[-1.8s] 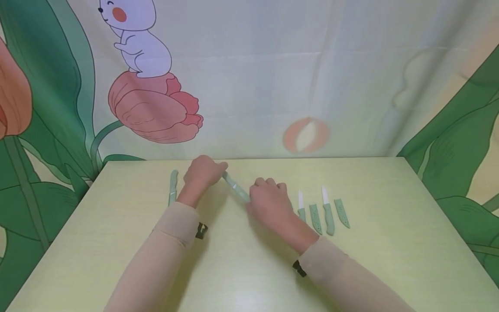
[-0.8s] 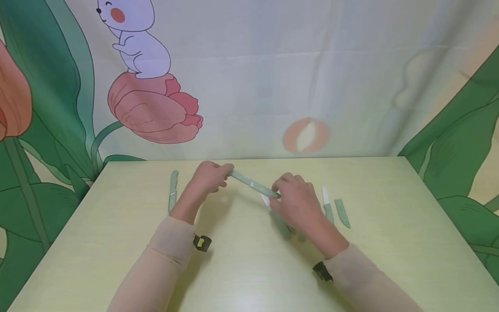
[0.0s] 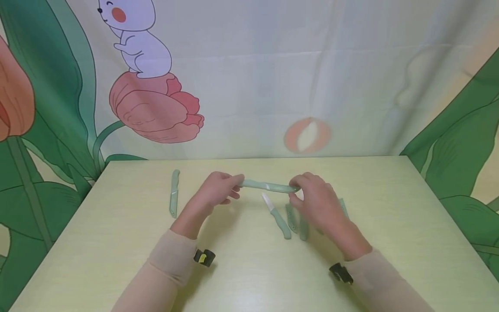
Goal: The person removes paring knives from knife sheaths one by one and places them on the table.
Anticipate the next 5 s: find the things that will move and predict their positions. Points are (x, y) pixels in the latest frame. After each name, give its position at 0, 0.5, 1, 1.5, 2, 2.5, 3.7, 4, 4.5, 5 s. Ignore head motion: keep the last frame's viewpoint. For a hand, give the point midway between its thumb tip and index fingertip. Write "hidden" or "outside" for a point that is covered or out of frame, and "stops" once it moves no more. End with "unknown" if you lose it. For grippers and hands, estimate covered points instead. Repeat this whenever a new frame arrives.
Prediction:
green paring knife with white blade: (266, 186) (270, 189) (271, 192) (270, 193) (270, 193) (270, 193) (269, 195) (269, 195) (271, 197) (275, 202)
green knife sheath: (282, 188) (287, 190) (287, 192) (287, 193) (287, 193) (287, 193) (286, 194) (286, 195) (288, 198) (291, 204)
left hand: (238, 181) (241, 187) (241, 188) (241, 184) (249, 181) (255, 187) (254, 193) (254, 194) (256, 196) (260, 200)

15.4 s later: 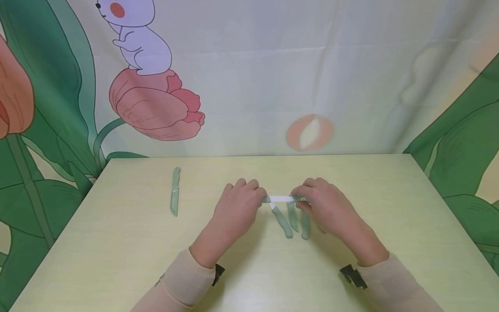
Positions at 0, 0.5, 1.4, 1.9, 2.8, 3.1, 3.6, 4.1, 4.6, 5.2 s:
green paring knife with white blade: (271, 199) (271, 199) (270, 199) (269, 199) (264, 195) (260, 192) (256, 191) (253, 192) (248, 194) (248, 197)
green knife sheath: (302, 199) (303, 199) (303, 199) (304, 198) (305, 197) (306, 197) (302, 197) (287, 204) (273, 206) (262, 209)
left hand: (255, 197) (255, 197) (254, 197) (253, 197) (248, 193) (246, 192) (243, 194) (240, 196) (237, 199) (239, 202)
right hand: (285, 197) (286, 197) (286, 197) (287, 196) (290, 193) (290, 194) (287, 194) (274, 197) (262, 199) (256, 204)

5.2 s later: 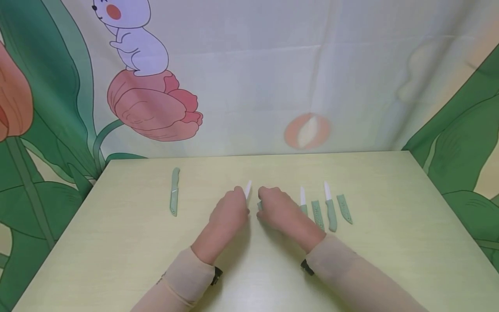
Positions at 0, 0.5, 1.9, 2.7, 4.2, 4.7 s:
green paring knife with white blade: (246, 196) (249, 195) hidden hidden (248, 207) (248, 207)
left hand: (238, 201) (240, 201) (245, 198) (243, 198) (217, 183) (199, 178)
right hand: (255, 203) (257, 206) (260, 203) (258, 203) (245, 198) (238, 201)

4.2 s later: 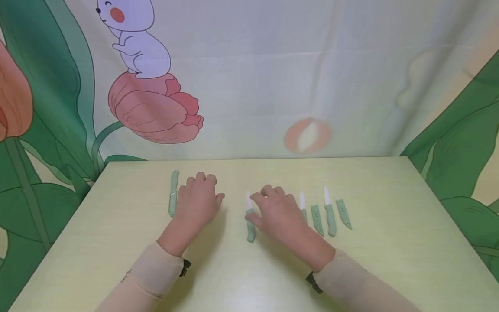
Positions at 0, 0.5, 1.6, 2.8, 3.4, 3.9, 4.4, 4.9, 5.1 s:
green paring knife in sheath: (173, 193) hidden (172, 200) (178, 201) (192, 200) (201, 203) (203, 205) (207, 201) (210, 198)
left hand: (216, 186) (199, 181) (180, 174) (181, 178) (187, 182) (192, 185) (195, 187) (196, 183) (199, 182)
right hand: (244, 202) (237, 205) (230, 210) (227, 211) (222, 213) (215, 216) (216, 215) (221, 210) (224, 208)

